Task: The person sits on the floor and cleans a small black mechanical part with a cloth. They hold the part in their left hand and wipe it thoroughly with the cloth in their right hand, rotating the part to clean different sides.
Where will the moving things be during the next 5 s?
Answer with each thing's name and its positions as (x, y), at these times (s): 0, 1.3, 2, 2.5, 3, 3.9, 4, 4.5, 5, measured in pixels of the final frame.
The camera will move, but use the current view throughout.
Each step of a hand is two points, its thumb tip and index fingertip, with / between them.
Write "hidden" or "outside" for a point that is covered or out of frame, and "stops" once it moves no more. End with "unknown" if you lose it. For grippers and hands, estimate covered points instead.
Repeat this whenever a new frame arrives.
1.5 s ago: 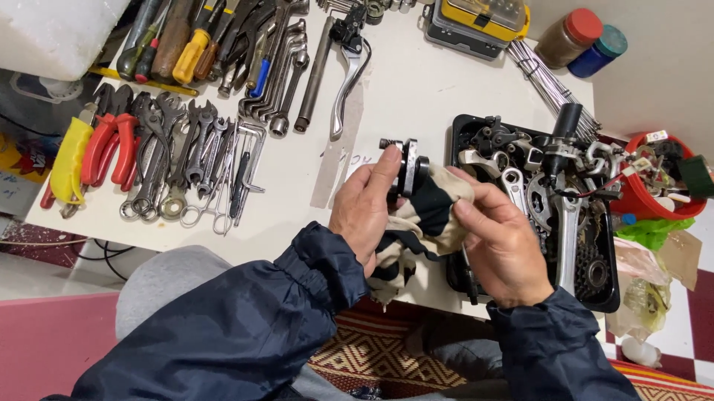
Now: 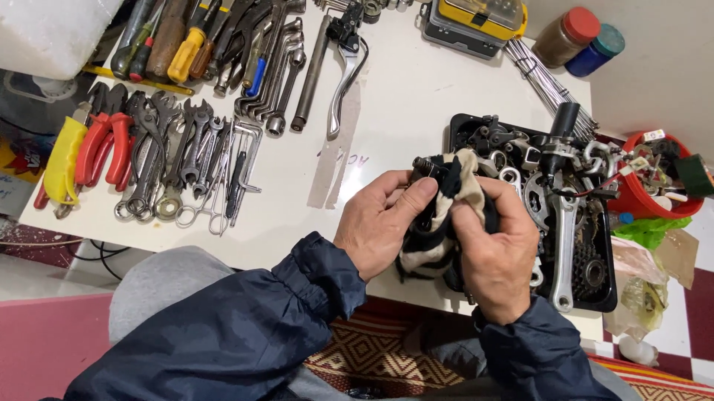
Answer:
small black brake caliper: (426, 184) (436, 196) (419, 190) (425, 192) (422, 193) (428, 194) (429, 194) (425, 198) (421, 196)
black and cream striped cloth: (444, 217) (443, 240) (430, 221) (433, 234) (426, 230) (446, 222) (442, 228) (431, 240) (414, 247)
left hand: (438, 181)/(433, 185) (440, 180)/(441, 189) (423, 168)/(423, 197) (425, 176)/(420, 192) (415, 181)/(409, 207) (431, 185)/(423, 170) (431, 185)/(425, 169) (429, 183)/(425, 171) (426, 179)/(428, 173)
right hand: (457, 203)/(460, 189) (470, 189)/(468, 196) (430, 213)/(437, 195) (442, 202)/(442, 196) (429, 217)/(434, 208) (462, 190)/(475, 177) (459, 189)/(459, 180) (453, 197)/(459, 186) (437, 213)/(439, 205)

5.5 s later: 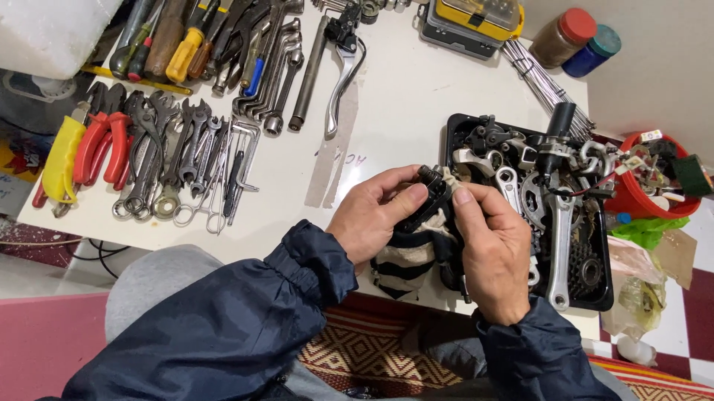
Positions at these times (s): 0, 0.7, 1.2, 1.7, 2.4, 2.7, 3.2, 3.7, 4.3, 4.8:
small black brake caliper: (430, 196) (435, 203) (412, 181) (416, 185) (411, 185) (413, 182) (419, 186) (425, 191) stops
black and cream striped cloth: (415, 245) (420, 248) (431, 214) (421, 223) (409, 232) (409, 237) (418, 239) stops
left hand: (424, 186)/(421, 166) (429, 194)/(428, 176) (406, 158)/(411, 158) (418, 162)/(411, 161) (409, 164)/(399, 165) (401, 158)/(406, 167) (404, 160)/(409, 160) (411, 166)/(414, 166) (412, 165)/(412, 165) (416, 168)/(416, 165)
right hand: (460, 192)/(445, 191) (451, 192)/(443, 193) (462, 183)/(452, 172) (432, 202)/(445, 178) (431, 205)/(433, 190) (428, 211)/(421, 207) (447, 188)/(445, 176) (455, 187)/(455, 174) (452, 188)/(453, 172) (454, 185)/(458, 169)

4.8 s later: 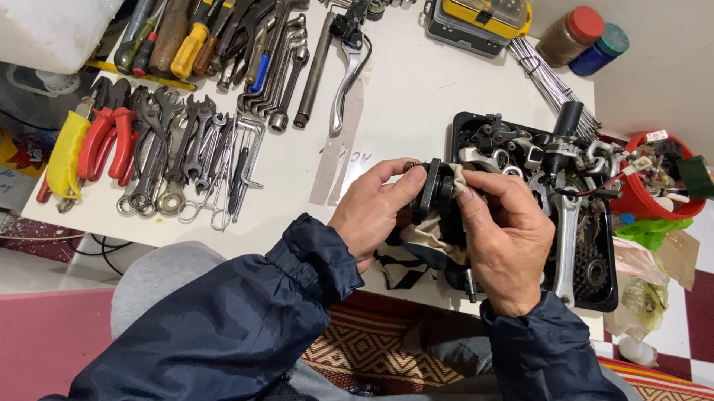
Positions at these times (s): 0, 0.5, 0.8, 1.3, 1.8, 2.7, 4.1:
small black brake caliper: (434, 190) (434, 189) (434, 185) (384, 209) (427, 171) (440, 211) (405, 178)
black and cream striped cloth: (428, 239) (426, 239) (425, 237) (420, 242) (426, 238) (477, 244) (439, 205)
left hand: (424, 167)/(422, 164) (425, 167)/(422, 164) (426, 162)/(420, 160) (375, 187)/(361, 189) (423, 157)/(401, 145) (452, 181)/(455, 204) (411, 152)/(405, 142)
right hand: (461, 184)/(465, 168) (461, 184)/(466, 167) (463, 185)/(464, 169) (438, 194)/(437, 176) (444, 188)/(449, 169) (476, 181)/(470, 166) (434, 216)/(433, 178)

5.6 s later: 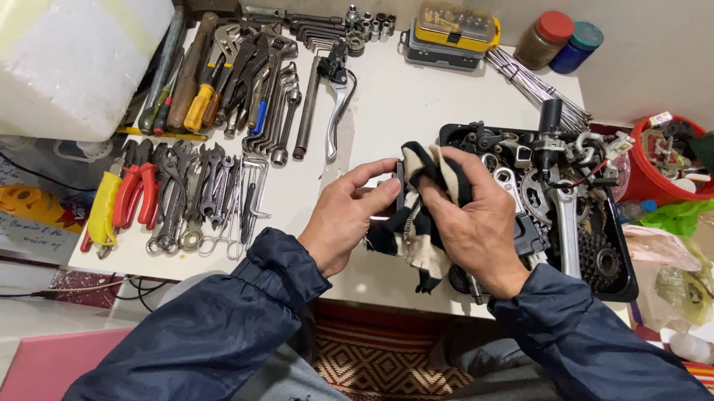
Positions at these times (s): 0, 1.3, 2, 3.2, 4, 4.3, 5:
small black brake caliper: (397, 187) (386, 185) (387, 179) (397, 185) (395, 173) (397, 180) (388, 183)
black and cream striped cloth: (422, 212) (411, 220) (408, 231) (425, 210) (433, 195) (427, 211) (425, 214)
left hand: (397, 180)/(393, 163) (392, 176)/(387, 153) (388, 173)/(380, 153) (401, 189)/(392, 159) (394, 184)/(385, 151) (403, 196)/(392, 154) (385, 167)/(400, 154)
right hand: (429, 185)/(432, 157) (413, 196)/(407, 174) (401, 219)/(401, 197) (430, 182)/(432, 160) (443, 192)/(450, 161) (426, 191)/(431, 160) (419, 200)/(418, 173)

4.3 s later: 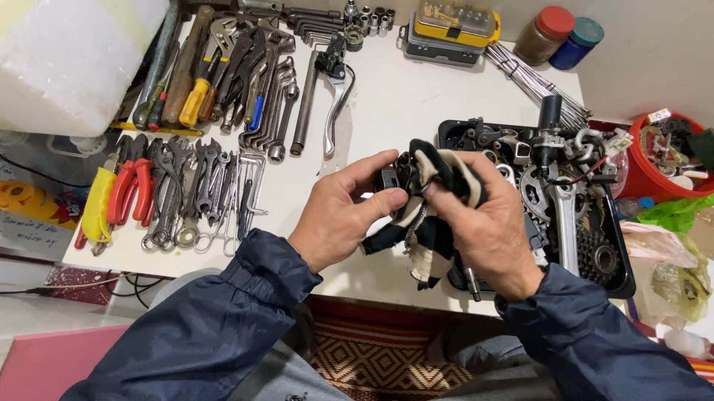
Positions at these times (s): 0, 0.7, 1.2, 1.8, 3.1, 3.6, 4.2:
black and cream striped cloth: (428, 209) (426, 212) (433, 204) (442, 204) (442, 212) (442, 229) (445, 228)
left hand: (404, 194)/(394, 152) (387, 165)/(402, 151) (381, 163)/(402, 153) (389, 171)/(410, 161) (383, 167)/(400, 160) (399, 182)/(407, 162) (407, 190)/(404, 162)
right hand: (428, 189)/(433, 158) (421, 198)/(419, 171) (432, 194)/(423, 169) (445, 186)/(439, 162) (436, 190)/(419, 179) (434, 184)/(431, 168) (433, 187)/(433, 170)

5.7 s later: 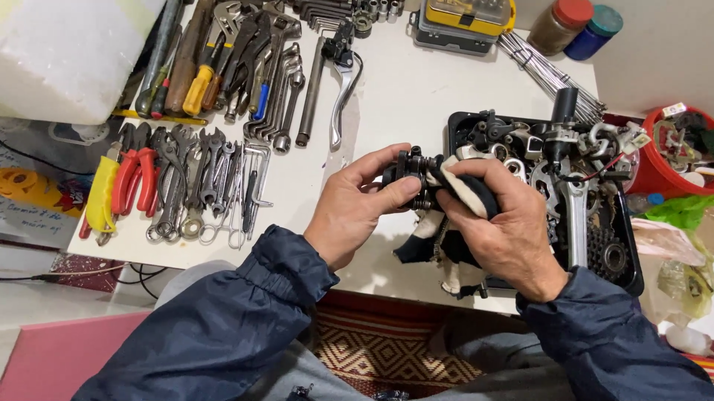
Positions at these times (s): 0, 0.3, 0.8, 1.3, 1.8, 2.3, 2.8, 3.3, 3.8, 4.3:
small black brake caliper: (411, 178) (414, 181) (415, 179) (413, 183) (393, 169) (408, 183) (393, 169) (413, 189) (414, 189) (410, 183)
left hand: (417, 180)/(406, 144) (420, 189)/(407, 151) (424, 197)/(409, 152) (419, 196)/(405, 158) (386, 158)/(393, 141) (397, 169)/(408, 154) (378, 155)/(398, 156) (395, 172)/(420, 164) (397, 174)/(421, 180) (391, 166)/(416, 168)
right hand: (443, 192)/(449, 169) (442, 191)/(450, 169) (444, 194)/(449, 171) (440, 191)/(445, 170) (451, 190)/(455, 169) (436, 198)/(435, 180) (436, 200)/(448, 167) (413, 232)/(438, 158) (431, 221)/(434, 168) (419, 236)/(441, 158)

